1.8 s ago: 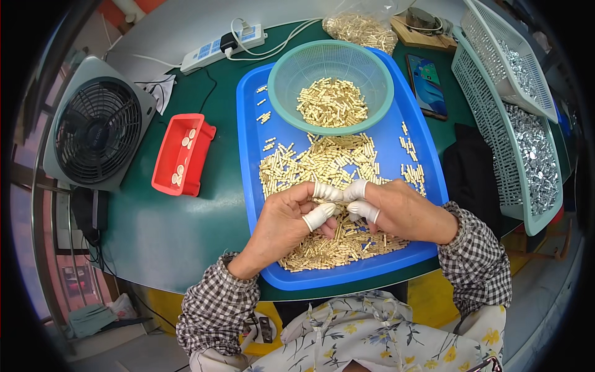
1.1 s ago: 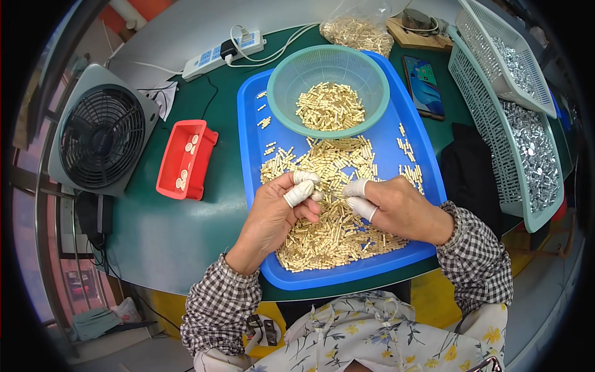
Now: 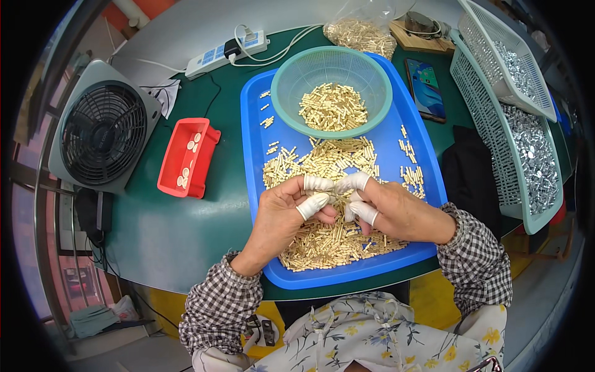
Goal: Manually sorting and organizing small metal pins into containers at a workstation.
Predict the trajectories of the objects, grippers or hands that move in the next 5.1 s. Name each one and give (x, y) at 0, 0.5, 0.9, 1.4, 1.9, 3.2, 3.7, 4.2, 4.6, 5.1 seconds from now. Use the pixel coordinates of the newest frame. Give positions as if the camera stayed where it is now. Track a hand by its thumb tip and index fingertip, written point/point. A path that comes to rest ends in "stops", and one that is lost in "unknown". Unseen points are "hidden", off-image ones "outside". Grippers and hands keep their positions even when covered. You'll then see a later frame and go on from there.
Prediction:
small brass pin: (338, 196) (360, 187) (379, 95) hidden hidden hidden hidden hidden hidden hidden
left hand: (325, 198)/(330, 187) (317, 187)/(328, 178) (307, 188)/(321, 179) (274, 198)/(292, 191) (286, 194)/(302, 186) (291, 198)/(308, 193) (298, 185)/(317, 179) (306, 184)/(318, 180) (301, 188)/(317, 180) (306, 187)/(316, 180)
right hand: (355, 210)/(342, 193) (370, 194)/(355, 171) (396, 101)/(380, 82) (354, 107)/(329, 93) (344, 206)/(330, 192) (334, 213)/(327, 199) (367, 197)/(359, 187) (371, 199)/(359, 187) (368, 206)/(358, 195) (363, 205)/(354, 192)

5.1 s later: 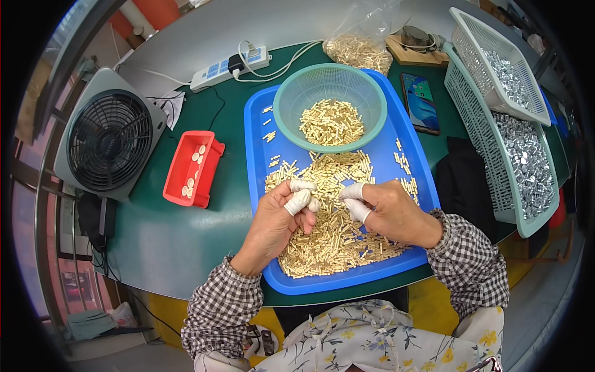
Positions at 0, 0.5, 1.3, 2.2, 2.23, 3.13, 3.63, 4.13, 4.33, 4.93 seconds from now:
left hand: (304, 193)/(313, 188) (306, 200)/(312, 193) (300, 206)/(305, 198) (276, 219)/(285, 210) (276, 217)/(285, 209) (283, 202)/(291, 195) (299, 212)/(304, 200) (300, 204)/(307, 191) (303, 204)/(309, 190) (304, 207)/(312, 192)
right hand: (352, 208)/(345, 197) (345, 209)/(339, 202) (336, 204)/(321, 188) (327, 149)/(312, 137) (324, 170)/(309, 158) (332, 210)/(323, 201) (324, 221)/(319, 211) (338, 205)/(331, 198) (341, 203)/(336, 197) (339, 209)/(331, 198)

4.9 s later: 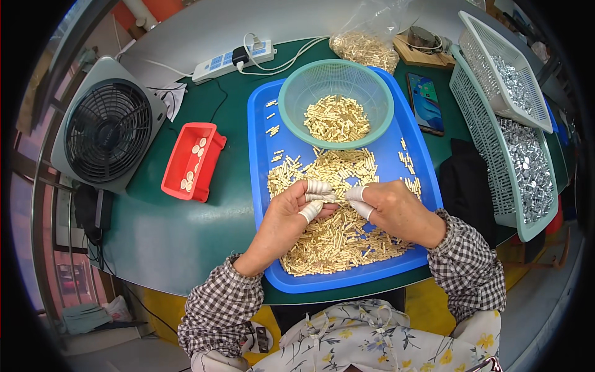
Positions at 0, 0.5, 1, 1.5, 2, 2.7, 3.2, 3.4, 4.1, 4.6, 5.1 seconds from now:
small bunch of brass pins: hidden hidden hidden hidden hidden hidden hidden hidden hidden (413, 228) (364, 201)
left hand: (321, 204)/(328, 189) (323, 206)/(330, 186) (325, 201)/(326, 176) (322, 227)/(330, 201) (341, 230)/(349, 211) (409, 264)/(416, 259) (427, 251)/(433, 245) (428, 250)/(433, 245) (426, 252)/(430, 247) (411, 234)/(408, 232) (356, 206)/(361, 203)
right hand: (358, 207)/(350, 196) (354, 210)/(347, 196) (354, 204)/(343, 190) (376, 108)/(359, 97) (411, 186)/(391, 176) (453, 217)/(450, 211) (469, 222)/(465, 216) (468, 223)/(465, 216) (466, 228)/(461, 220) (450, 229)/(444, 219) (403, 210)/(393, 197)

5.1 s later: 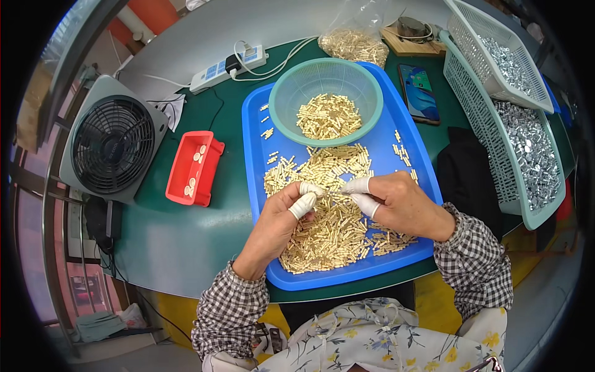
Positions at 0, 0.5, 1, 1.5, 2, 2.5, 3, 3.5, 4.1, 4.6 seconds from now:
small bunch of brass pins: (323, 193) (315, 188) (314, 189) (304, 190) (289, 208) (294, 205) (300, 215) (303, 216) (300, 211) (283, 195)
left hand: (313, 199)/(320, 196) (306, 192)/(314, 190) (304, 194)/(308, 192) (294, 195)/(298, 192) (281, 214)/(286, 209) (285, 211)/(290, 202) (293, 218)/(296, 207) (298, 223)/(299, 210) (295, 214)/(302, 206) (274, 196)/(286, 191)
right hand: (360, 200)/(347, 188) (349, 197)/(338, 186) (352, 206)/(339, 194) (340, 211)/(331, 200) (324, 227)/(316, 216) (317, 213)/(309, 213) (313, 224)/(308, 225) (317, 227)/(309, 224) (317, 217)/(303, 197) (324, 219)/(309, 205)

